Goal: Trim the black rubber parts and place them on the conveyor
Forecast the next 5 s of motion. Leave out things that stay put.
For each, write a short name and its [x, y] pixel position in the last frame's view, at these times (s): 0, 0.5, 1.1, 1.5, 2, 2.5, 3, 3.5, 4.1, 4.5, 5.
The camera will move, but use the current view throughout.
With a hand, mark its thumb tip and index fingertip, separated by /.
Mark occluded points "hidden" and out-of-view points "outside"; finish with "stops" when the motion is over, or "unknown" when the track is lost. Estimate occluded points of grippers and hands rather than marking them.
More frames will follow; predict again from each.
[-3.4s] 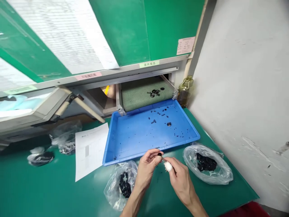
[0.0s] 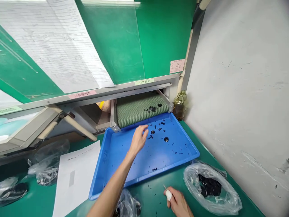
slim metal trimming tool with taped grip: [168, 192] [169, 202] outside outside outside outside outside outside outside outside outside
small black rubber part: hidden [154, 127] [154, 206] outside outside outside outside [153, 215] outside outside [152, 208]
left hand: [147, 130]/[150, 127] [154, 128]/[154, 126] [156, 212]/[155, 201] outside/[155, 216] outside outside outside outside/[150, 213] outside outside [154, 213]/[151, 206]
right hand: [168, 196]/[164, 198] [169, 188]/[163, 188] [169, 216]/[158, 212] outside outside outside outside outside outside outside outside

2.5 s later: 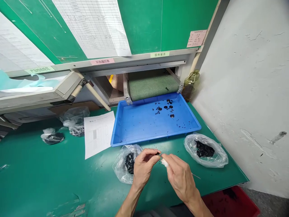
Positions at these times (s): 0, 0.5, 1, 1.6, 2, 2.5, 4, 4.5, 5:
slim metal trimming tool with taped grip: [179, 166] [176, 168] [168, 164] [170, 183] [172, 182] [171, 159] [176, 176] [169, 178] [175, 165]
small black rubber part: [158, 153] [160, 154] [160, 152] [161, 158] [160, 151] [160, 146] [164, 147] [157, 151] [130, 158]
left hand: [159, 156]/[157, 153] [159, 156]/[159, 154] [158, 153]/[158, 151] [160, 158]/[159, 158] [161, 152]/[159, 151] [162, 149]/[160, 146] [165, 149]/[162, 145] [157, 152]/[157, 151] [128, 163]/[131, 161]
right hand: [171, 162]/[160, 158] [168, 160]/[159, 158] [159, 155]/[158, 162] [163, 162]/[163, 171] [167, 157]/[167, 165] [164, 152]/[162, 159] [171, 147]/[168, 155] [164, 151]/[162, 158] [167, 157]/[165, 160]

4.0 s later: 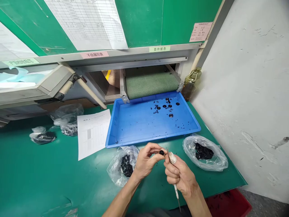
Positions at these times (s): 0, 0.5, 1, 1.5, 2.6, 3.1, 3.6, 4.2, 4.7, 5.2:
slim metal trimming tool with taped grip: [175, 186] [167, 188] [173, 170] [171, 163] [166, 156] [170, 161] [173, 166] [174, 163] [170, 169] [172, 172]
small black rubber part: [162, 153] [154, 157] [125, 162] hidden hidden hidden hidden hidden hidden hidden
small black rubber part: hidden hidden hidden hidden hidden [169, 99] [164, 115] [157, 150] [151, 155] [149, 159]
left hand: [163, 155]/[160, 150] [154, 158]/[154, 156] [123, 167]/[126, 164] [134, 147]/[136, 146] [164, 104]/[166, 105] [172, 99]/[171, 99] [166, 116]/[163, 114] [158, 153]/[157, 146] [153, 158]/[153, 153] [151, 162]/[154, 158]
right hand: [169, 153]/[166, 161] [161, 157]/[159, 165] [164, 161]/[163, 164] [170, 160]/[162, 156] [168, 155]/[162, 153] unknown

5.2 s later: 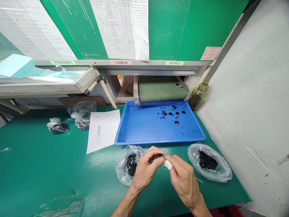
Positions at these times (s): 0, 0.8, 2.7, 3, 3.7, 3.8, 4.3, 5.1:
slim metal trimming tool with taped grip: [182, 169] [178, 162] hidden hidden [190, 170] [190, 172] [183, 170] [181, 177]
small black rubber part: hidden hidden [178, 105] [175, 114] [174, 150] [173, 152] [171, 155] [165, 154]
left hand: [163, 158]/[165, 155] [165, 155]/[169, 153] [180, 106]/[178, 106] [178, 113]/[175, 115] [176, 153]/[176, 148] [175, 156]/[174, 151] [172, 158]/[172, 154] [166, 156]/[165, 151]
right hand: [171, 162]/[162, 161] [172, 152]/[169, 157] unknown

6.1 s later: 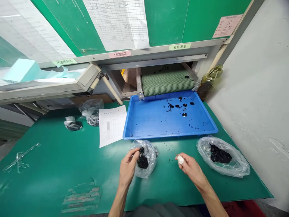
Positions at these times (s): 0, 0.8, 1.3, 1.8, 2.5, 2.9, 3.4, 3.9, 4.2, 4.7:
slim metal trimming tool with taped grip: [185, 166] [184, 164] [179, 165] [179, 164] [180, 161] stops
round black rubber disc: [177, 106] [177, 106] [177, 106] [177, 106] [178, 112] [171, 129] [162, 144] [163, 144] [166, 145] [169, 145]
round black rubber disc: [184, 115] [184, 115] [184, 115] [184, 115] [184, 115] [184, 115] [181, 114] [178, 121] [173, 131] [171, 142]
left hand: [140, 152]/[141, 149] [156, 132]/[156, 131] [172, 103]/[174, 101] [173, 104]/[175, 103] [179, 111]/[180, 112] [173, 128]/[171, 124] [163, 139]/[161, 138] [164, 139]/[164, 138] [167, 134]/[168, 133] [170, 141]/[170, 145]
right hand: [178, 157]/[177, 162] [185, 159]/[180, 161] [181, 158]/[176, 153] unknown

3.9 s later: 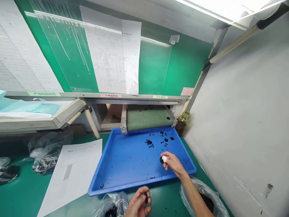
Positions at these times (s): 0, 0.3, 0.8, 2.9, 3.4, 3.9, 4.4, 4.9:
round black rubber disc: [146, 198] [149, 199] [152, 197] [150, 199] [153, 208] [154, 206] [144, 189] [138, 185]
round black rubber disc: [162, 160] [157, 175] [155, 192] [150, 197] [155, 205] [155, 203] [146, 179] [140, 176]
left hand: [148, 190]/[148, 187] [151, 183]/[152, 180] [154, 192]/[154, 198] [152, 197]/[149, 209] [154, 200]/[153, 213] [155, 196]/[154, 209] [146, 173]/[147, 182] [139, 169]/[139, 169]
right hand: [162, 156]/[160, 156] [158, 176]/[154, 171] [159, 197]/[152, 193] [156, 205]/[150, 203] [160, 215]/[151, 206] [160, 208]/[155, 206] [170, 162]/[163, 159] [168, 139]/[169, 137]

